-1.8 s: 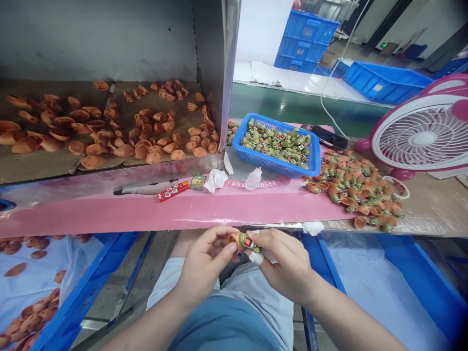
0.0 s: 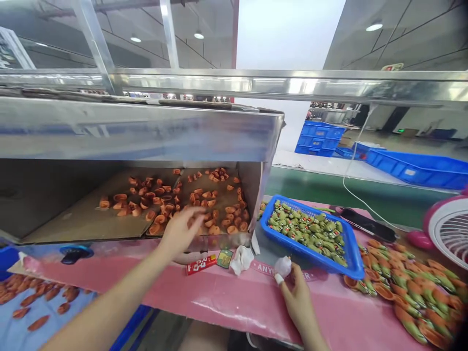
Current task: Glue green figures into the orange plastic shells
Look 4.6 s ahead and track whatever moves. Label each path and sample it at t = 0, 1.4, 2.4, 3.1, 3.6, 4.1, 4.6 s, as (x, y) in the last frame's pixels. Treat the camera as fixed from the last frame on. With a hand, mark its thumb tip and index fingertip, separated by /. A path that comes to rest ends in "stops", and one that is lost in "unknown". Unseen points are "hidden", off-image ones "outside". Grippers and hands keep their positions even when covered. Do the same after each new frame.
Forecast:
clear glue bottle: (283, 266) outside outside outside outside outside outside
orange plastic shell: hidden (247, 338) outside outside (251, 349) (252, 349) outside
left hand: (203, 216)/(207, 212) (251, 332)/(254, 319) outside/(261, 347) (255, 348)/(258, 344) (254, 343)/(257, 339) (255, 343)/(258, 339) (257, 347)/(260, 343)
right hand: (279, 275)/(282, 261) outside outside outside outside outside outside

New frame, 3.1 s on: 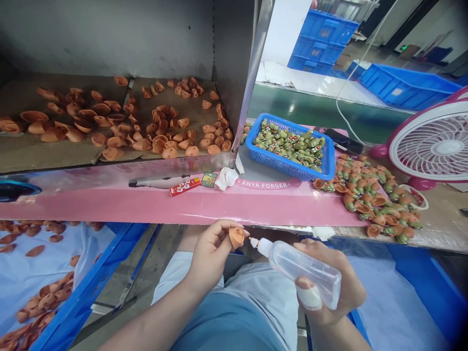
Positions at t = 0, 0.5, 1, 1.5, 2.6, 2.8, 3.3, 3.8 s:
clear glue bottle: (300, 270) (294, 266) (288, 261) (287, 259) (287, 259) (287, 260) (285, 262) (282, 258)
right hand: (294, 278)/(307, 250) (290, 274)/(295, 249) (285, 267)/(292, 245) (283, 263)/(288, 244) (282, 268)/(294, 238) (280, 268)/(292, 239) (282, 268)/(288, 249) (278, 264)/(285, 245)

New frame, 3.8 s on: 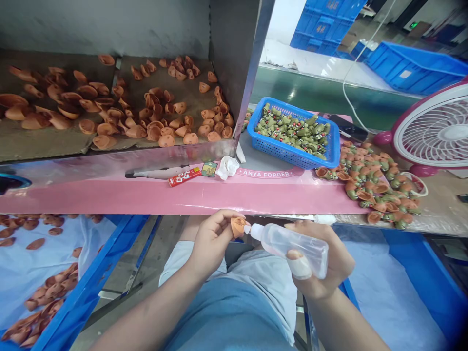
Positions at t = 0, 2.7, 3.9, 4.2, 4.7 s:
clear glue bottle: (291, 247) (264, 171) stops
orange plastic shell: (238, 226) (228, 216) (252, 235) (254, 239) (257, 237)
green figure: hidden (303, 151) (264, 236) (266, 242) (274, 236)
left hand: (242, 222)/(245, 219) (240, 214)/(238, 208) (257, 232)/(263, 231) (260, 237)/(265, 237) (252, 232)/(261, 220)
right hand: (287, 253)/(294, 234) (307, 153)/(303, 145) (278, 244)/(267, 236) (275, 252)/(266, 243) (278, 245)/(276, 233)

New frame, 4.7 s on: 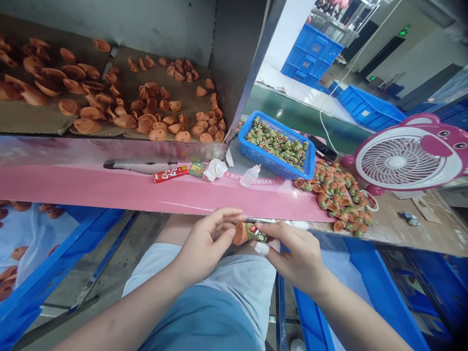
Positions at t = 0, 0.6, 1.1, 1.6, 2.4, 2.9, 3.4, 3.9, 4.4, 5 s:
orange plastic shell: (240, 234) (249, 232) (249, 232) (248, 227) (252, 238) (249, 231) (250, 234) (246, 230) (243, 228) (244, 226)
green figure: (255, 233) (262, 230) (263, 231) (262, 232) (262, 244) (258, 238) (260, 241) (255, 235) (252, 232) (252, 231)
left hand: (235, 229)/(244, 218) (239, 262)/(254, 230) (237, 247)/(255, 228) (243, 230)/(255, 227) (248, 240)/(258, 235) (247, 231)/(256, 233) (247, 233)/(257, 228) (251, 238)/(259, 229) stops
right hand: (258, 242)/(257, 230) (262, 240)/(264, 227) (262, 239)/(264, 229) (258, 244)/(265, 229) (256, 258)/(268, 241) (251, 249)/(266, 236) (255, 252)/(264, 240) (252, 239)/(259, 235) (251, 231)/(255, 233) (252, 230)/(256, 232)

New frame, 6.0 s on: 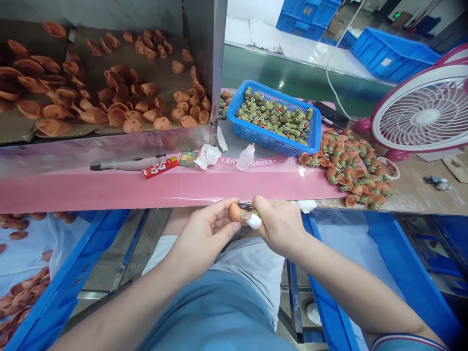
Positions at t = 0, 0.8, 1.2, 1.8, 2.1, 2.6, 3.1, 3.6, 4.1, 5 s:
orange plastic shell: (235, 213) (240, 226) (248, 241) (237, 207) (234, 203) (236, 207) (231, 217) stops
green figure: (246, 215) (256, 228) (265, 241) (249, 212) (247, 208) (247, 211) (249, 226) (251, 212) (246, 215) (243, 212)
left hand: (244, 223)/(247, 215) (241, 237)/(246, 206) (244, 253)/(264, 212) (244, 217)/(240, 194) (239, 211)/(233, 190) (241, 215)/(234, 200) (224, 230)/(223, 206) (215, 226)/(226, 214) (235, 220)/(233, 213) (235, 222)/(231, 215)
right hand: (243, 213)/(256, 216) (255, 236)/(259, 228) (263, 265)/(268, 240) (249, 211)/(254, 211) (250, 210)/(255, 214) (247, 216)/(254, 216) (249, 237)/(255, 227) (260, 222)/(251, 209) (262, 220)/(244, 216) (260, 216)/(238, 209)

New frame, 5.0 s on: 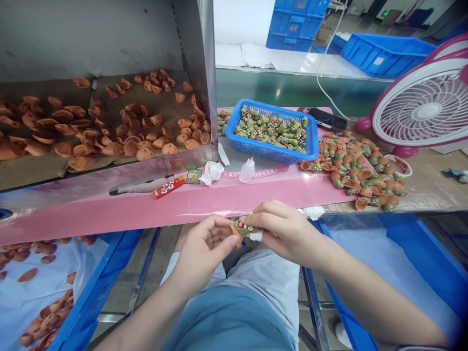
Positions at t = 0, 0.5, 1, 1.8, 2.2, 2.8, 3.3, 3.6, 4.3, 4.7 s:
clear glue bottle: (247, 171) (244, 173) (281, 214) (293, 260) (289, 258) (288, 258) (287, 258) stops
orange plastic shell: (235, 231) (215, 219) (209, 211) (225, 225) (226, 227) stops
green figure: (246, 227) (219, 208) (212, 198) (232, 214) (234, 216) stops
left hand: (239, 238)/(235, 231) (220, 218)/(215, 218) (211, 208)/(208, 210) (227, 224)/(219, 220) (229, 226)/(222, 222) stops
right hand: (263, 230)/(241, 225) (242, 181)/(246, 167) (280, 224)/(290, 207) (290, 274)/(300, 232) (282, 267)/(296, 233) (280, 269)/(296, 233) (281, 265)/(295, 233) stops

